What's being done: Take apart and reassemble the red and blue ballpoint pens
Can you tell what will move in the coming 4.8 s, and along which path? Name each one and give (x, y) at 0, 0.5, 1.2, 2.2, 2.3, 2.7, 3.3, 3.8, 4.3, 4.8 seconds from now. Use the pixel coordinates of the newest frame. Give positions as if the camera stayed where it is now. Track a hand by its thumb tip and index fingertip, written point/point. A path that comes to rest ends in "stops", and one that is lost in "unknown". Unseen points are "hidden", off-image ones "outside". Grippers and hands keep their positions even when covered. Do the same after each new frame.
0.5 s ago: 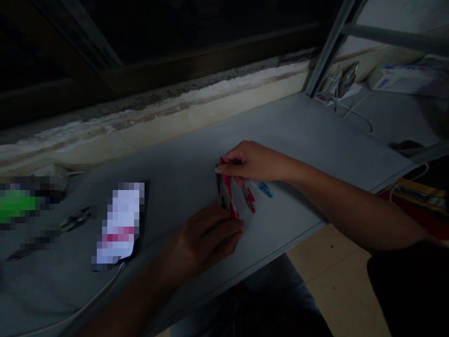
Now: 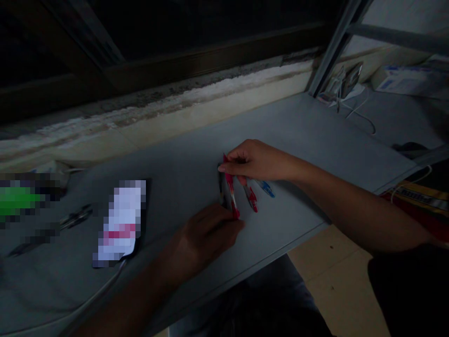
black ballpoint pen: (222, 188) (222, 188) (222, 188) (222, 188) (222, 188) (219, 187) (227, 188) (222, 185) (228, 189) (214, 181)
left hand: (234, 231)/(242, 230) (239, 231)/(246, 225) (235, 227)/(244, 221) (238, 226)/(245, 221) (238, 227)/(246, 219) (225, 206)/(219, 202) (214, 210)/(220, 203) (217, 205)/(215, 192) (218, 206)/(223, 205) (210, 193)/(215, 196)
right hand: (218, 171)/(238, 180) (221, 171)/(238, 181) (221, 170)/(239, 180) (224, 168)/(241, 179) (224, 167)/(242, 178) (228, 160)/(245, 167) (211, 147)/(238, 176) (209, 157)/(247, 181) (216, 190)/(246, 190) (222, 175)/(224, 168)

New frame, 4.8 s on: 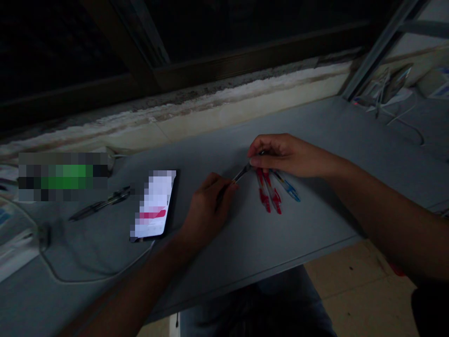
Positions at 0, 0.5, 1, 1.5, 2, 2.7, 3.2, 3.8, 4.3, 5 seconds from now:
black ballpoint pen: (240, 175) (242, 173) (248, 162) (249, 159) (241, 171) (245, 173) (245, 180) (255, 191) (255, 192) (253, 196)
left hand: (235, 186)/(238, 189) (235, 187)/(237, 181) (237, 187)/(237, 188) (237, 188)/(236, 188) (234, 186)/(235, 183) (237, 188)/(237, 185) (243, 200)/(246, 184) (264, 233)/(263, 226) (263, 234)/(262, 230) (264, 235)/(260, 230)
right hand: (251, 169)/(252, 162) (254, 169)/(256, 165) (260, 148)/(258, 135) (262, 138)/(262, 126) (248, 156)/(256, 160) (250, 159)/(264, 166) (248, 156)/(272, 169) (242, 170)/(267, 173) (242, 172)/(263, 178) (241, 178)/(265, 183)

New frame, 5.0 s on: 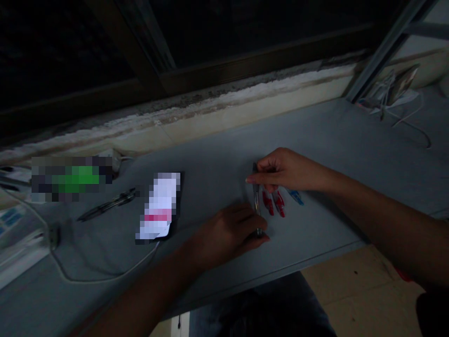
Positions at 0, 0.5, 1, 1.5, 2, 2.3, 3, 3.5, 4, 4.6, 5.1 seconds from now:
red ballpoint pen: (266, 196) (266, 196) (266, 196) (266, 196) (266, 196) (266, 196) (258, 198) (247, 185) (246, 183) (251, 200) (251, 200)
red ballpoint pen: (276, 195) (276, 195) (276, 195) (276, 195) (276, 195) (276, 195) (264, 198) (252, 187) (251, 183) (255, 197) (255, 197)
black ballpoint pen: (257, 199) (255, 196) (258, 198) (257, 195) (255, 185) (256, 189) (248, 185) (239, 179) (239, 180) (243, 202) (243, 202)
blue ballpoint pen: (292, 193) (292, 193) (292, 193) (292, 193) (292, 193) (282, 183) (279, 173) (285, 167) (293, 172) (276, 183) (258, 179)
left hand: (268, 239)/(263, 234) (263, 230)/(262, 229) (265, 237)/(270, 231) (263, 232)/(268, 230) (257, 218)/(260, 219) (258, 218)/(265, 207) (272, 231)/(275, 205) (262, 216)/(265, 197) (266, 225)/(262, 204) (256, 209)/(258, 192) (241, 193)/(245, 182)
right hand: (245, 182)/(268, 187) (246, 179)/(268, 184) (245, 180)/(267, 186) (244, 179)/(267, 185) (258, 160)/(272, 167) (268, 173)/(262, 162) (261, 163)/(267, 163) (252, 154)/(268, 160) (254, 136)/(271, 165) (257, 134)/(270, 177) (248, 147)/(275, 185)

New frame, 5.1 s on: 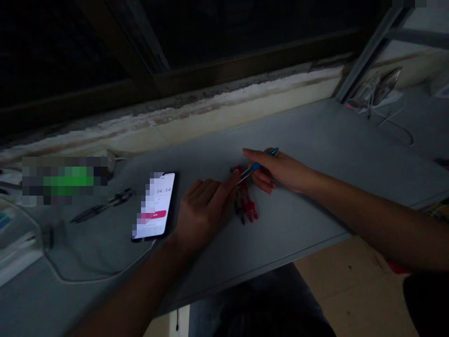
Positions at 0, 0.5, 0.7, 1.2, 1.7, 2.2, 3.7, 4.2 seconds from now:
blue ballpoint pen: (247, 173) (258, 187) (253, 182) (237, 175) (241, 172) (247, 167) (244, 171) (242, 175)
left hand: (235, 190)/(239, 180) (245, 201)/(237, 222) (241, 196)/(230, 219) (233, 188)/(229, 207) (232, 187)/(234, 200) (236, 187)/(239, 192) (233, 186)/(234, 192) (233, 187)/(234, 190)
right hand: (240, 145)/(267, 182) (243, 180)/(274, 187) (248, 191)/(264, 184) (245, 165)/(251, 160) (251, 167)/(252, 158) (255, 155)/(253, 144) (245, 162)/(252, 160) (248, 161)/(254, 162)

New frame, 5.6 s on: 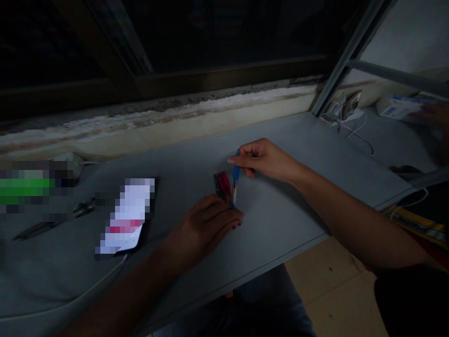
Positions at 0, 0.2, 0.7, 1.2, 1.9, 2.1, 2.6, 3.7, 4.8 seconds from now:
red ballpoint pen: (229, 190) (229, 190) (229, 190) (229, 190) (229, 190) (229, 190) (229, 190) (229, 190) (234, 171)
blue ballpoint pen: (235, 186) (236, 188) (237, 187) (237, 187) (237, 188) (237, 191) (236, 192) (252, 189) (256, 193)
left hand: (237, 222)/(246, 217) (237, 224)/(245, 211) (236, 223)/(243, 214) (237, 227)/(244, 217) (238, 229)/(246, 222) (240, 231)/(247, 227) (240, 232)/(246, 228) (233, 216)/(240, 210) (227, 206)/(231, 207)
right hand: (224, 162)/(247, 169) (224, 164)/(245, 170) (223, 165)/(245, 171) (223, 162)/(249, 169) (222, 167)/(245, 174) (222, 171)/(243, 176) (221, 178)/(241, 179) (237, 168)/(253, 172) (233, 181)/(224, 161)

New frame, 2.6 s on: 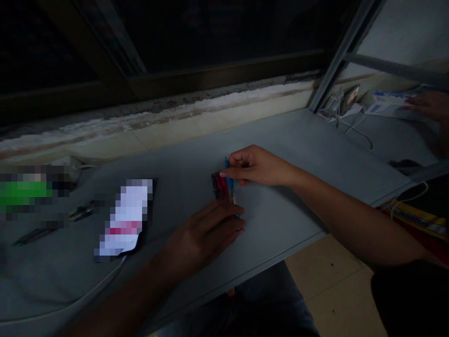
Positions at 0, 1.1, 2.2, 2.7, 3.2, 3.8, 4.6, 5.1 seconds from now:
red ballpoint pen: (226, 191) (226, 191) (230, 171) (234, 178) (222, 180) (224, 183) (220, 190) (216, 183)
blue ballpoint pen: (232, 192) (249, 188) (250, 192) stops
left hand: (238, 231)/(244, 227) (230, 216)/(237, 209) (224, 206)/(229, 206) (219, 205)/(219, 194) (210, 198)/(216, 191) (214, 202)/(218, 196) (212, 193)/(217, 218) (208, 190)/(218, 203)
right hand: (217, 178)/(238, 178) (234, 167)/(251, 171) (229, 181)/(220, 161) (215, 183)/(233, 187) (214, 153)/(240, 189) (221, 163)/(251, 186) (226, 194)/(240, 187) (224, 171)/(231, 165)

